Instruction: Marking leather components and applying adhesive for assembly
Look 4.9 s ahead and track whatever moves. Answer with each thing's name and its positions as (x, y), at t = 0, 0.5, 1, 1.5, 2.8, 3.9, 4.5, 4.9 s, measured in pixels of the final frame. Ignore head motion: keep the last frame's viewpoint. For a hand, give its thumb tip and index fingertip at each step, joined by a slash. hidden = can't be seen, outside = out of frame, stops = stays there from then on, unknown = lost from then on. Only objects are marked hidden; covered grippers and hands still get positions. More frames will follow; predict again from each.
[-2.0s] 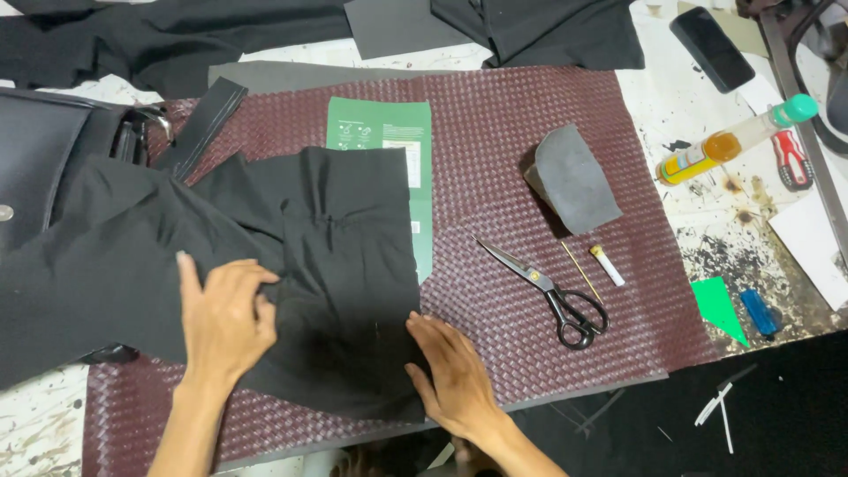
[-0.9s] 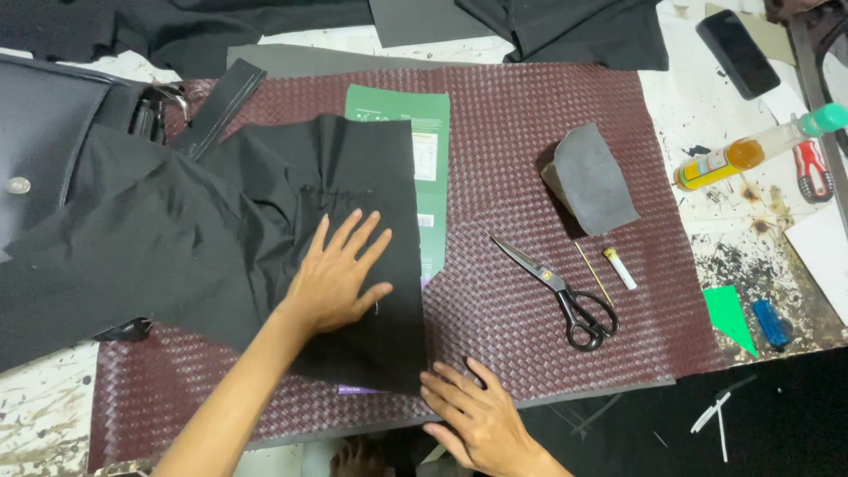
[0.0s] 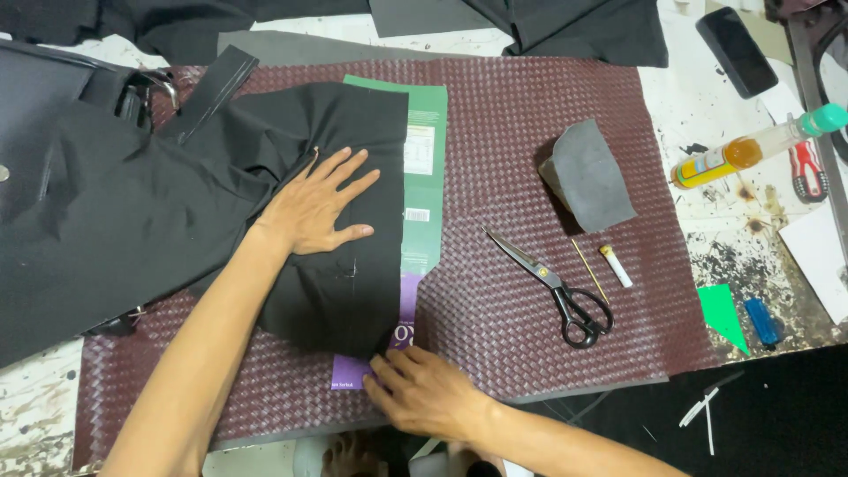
black fabric lining with pocket: (232, 212) (246, 235) (249, 220) stops
small white-handled glue brush: (616, 266) (616, 266) (616, 266) (616, 266) (616, 266) (581, 175) (613, 188) (592, 225)
left hand: (371, 230)/(378, 173) (394, 243)/(389, 180) (398, 208)/(385, 158) (398, 218)/(390, 155) (567, 226)/(542, 123) (385, 164)/(371, 137) stops
right hand: (384, 395)/(367, 378) (424, 409)/(407, 396) (416, 401)/(402, 381) (396, 383)/(389, 353) (734, 249)/(758, 247) (578, 183)/(577, 173) (612, 182)/(617, 188) (591, 224)/(592, 221)

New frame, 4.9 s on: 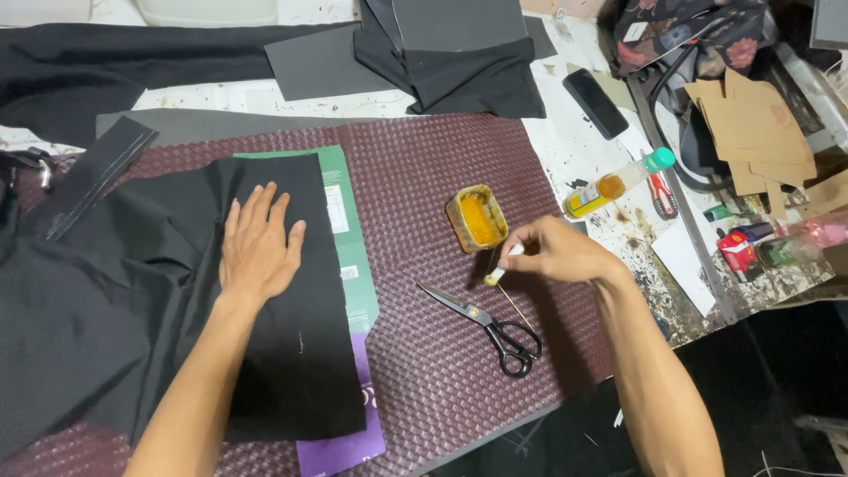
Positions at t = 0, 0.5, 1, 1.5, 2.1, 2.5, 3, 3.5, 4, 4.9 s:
small white-handled glue brush: (505, 265) (378, 189) (324, 163) (324, 164) (321, 177) (321, 197) (327, 229) (445, 210) (491, 218) (348, 209)
left hand: (301, 224)/(286, 200) (299, 184)/(305, 164) (291, 183)/(313, 165) stops
right hand: (504, 266)/(504, 262) (379, 191)/(381, 178) (319, 166)/(321, 158) (318, 167)/(322, 163) (315, 180)/(321, 177) (316, 203)/(321, 198) (323, 235)/(326, 227) (433, 213)/(434, 204) (490, 225)/(493, 214) (344, 213)/(344, 205)

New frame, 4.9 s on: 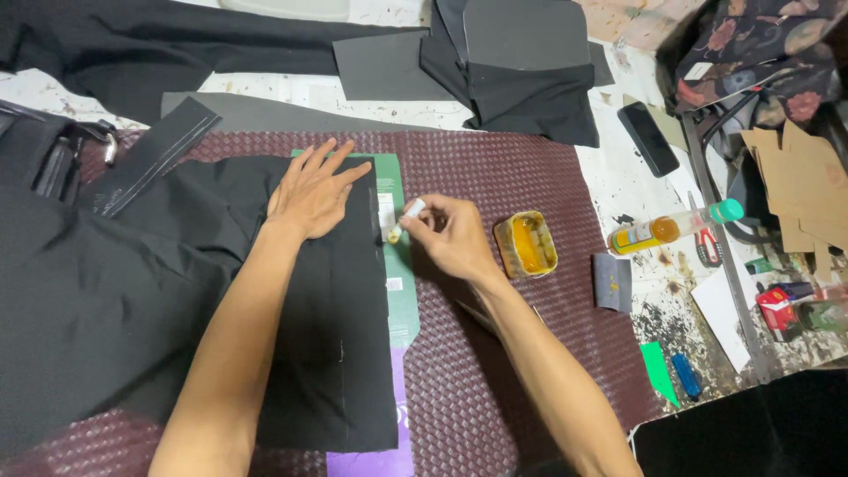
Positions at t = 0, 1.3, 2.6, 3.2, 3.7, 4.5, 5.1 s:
small white-handled glue brush: (407, 220) (385, 274) (543, 288) (391, 283) (388, 333) (536, 238) (549, 287)
right hand: (404, 225)/(405, 216) (381, 285)/(386, 280) (541, 292)/(541, 286) (385, 289)/(387, 278) (386, 341)/(388, 331) (535, 243)/(538, 236) (548, 292)/(549, 283)

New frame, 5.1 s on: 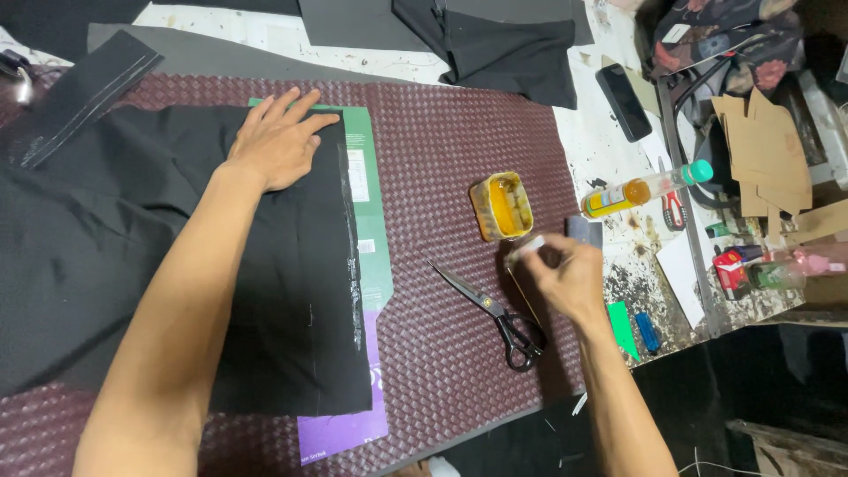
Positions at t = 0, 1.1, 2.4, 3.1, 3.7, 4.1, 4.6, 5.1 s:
small white-handled glue brush: (525, 250) (371, 364) (371, 369) (516, 277) (541, 215) (439, 341) (378, 402) (391, 378)
left hand: (315, 141)/(332, 122) (348, 324)/(329, 217) (350, 323)/(330, 217) (348, 322)/(331, 215) (354, 359)/(348, 318) (357, 404)/(344, 366) stops
right hand: (524, 256)/(525, 246) (366, 371)/(367, 359) (368, 378)/(368, 368) (510, 280)/(516, 273) (535, 218)/(539, 209) (438, 339)/(441, 328) (372, 412)/(374, 403) (387, 387)/(387, 375)

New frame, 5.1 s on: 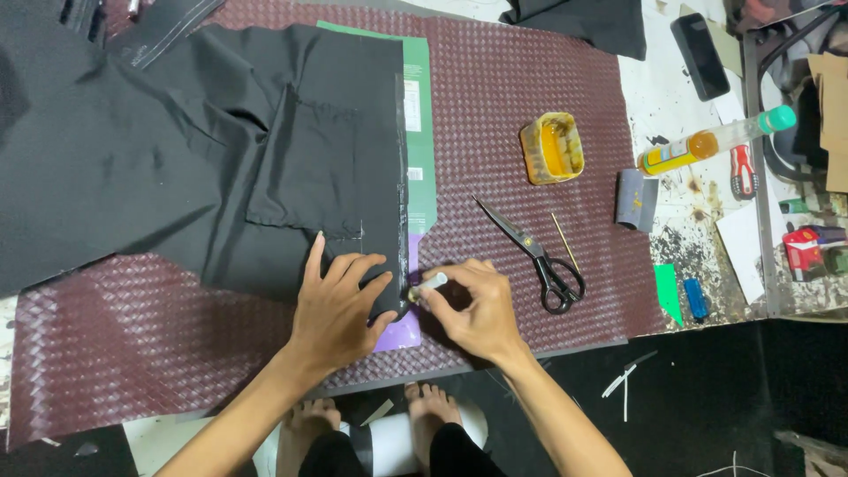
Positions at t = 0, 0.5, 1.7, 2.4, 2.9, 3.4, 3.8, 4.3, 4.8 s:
small white-handled glue brush: (428, 285) (577, 242) (411, 257) (413, 294) (507, 203) (574, 141) (597, 160) (504, 93) (410, 21)
left hand: (391, 312)/(387, 276) (391, 311)/(386, 275) (393, 311)/(388, 275) (393, 312)/(388, 276) (401, 308)/(388, 275) (378, 210)/(369, 198) (372, 74)/(373, 62) (374, 56)/(382, 51) (364, 76)/(387, 48)
right hand: (423, 292)/(425, 281) (563, 247)/(570, 240) (409, 264)/(409, 254) (409, 304)/(409, 296) (509, 208)/(514, 196) (569, 146)/(578, 135) (592, 164)/(599, 153) (507, 92)/(513, 76) (408, 25)/(411, 18)

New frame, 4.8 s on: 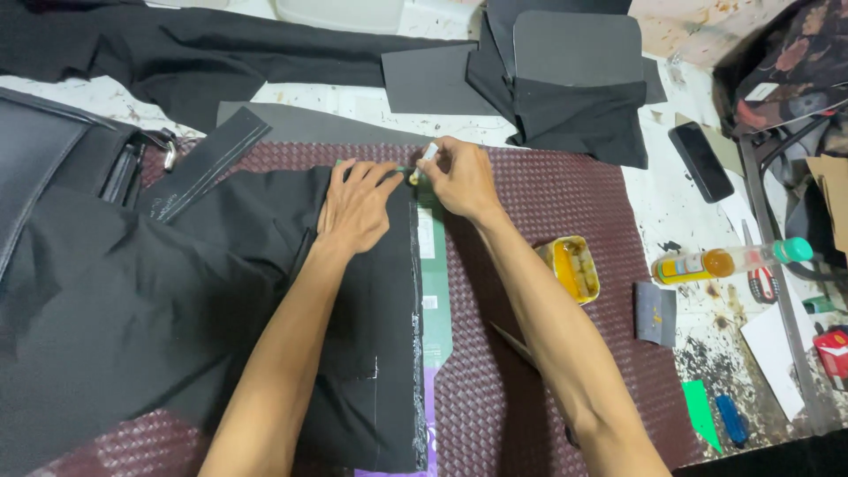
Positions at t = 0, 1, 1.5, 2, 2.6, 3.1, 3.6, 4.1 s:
small white-handled glue brush: (424, 162) (487, 162) (428, 196) (417, 169) (426, 196) (422, 158) (430, 190) (418, 159)
left hand: (378, 203)/(401, 178) (387, 196)/(400, 176) (402, 214)/(397, 175) stops
right hand: (422, 166)/(425, 158) (484, 162)/(486, 154) (424, 199)/(425, 188) (413, 176)/(415, 165) (429, 200)/(426, 188) (425, 165)/(423, 155) (428, 193)/(434, 181) (414, 166)/(417, 154)

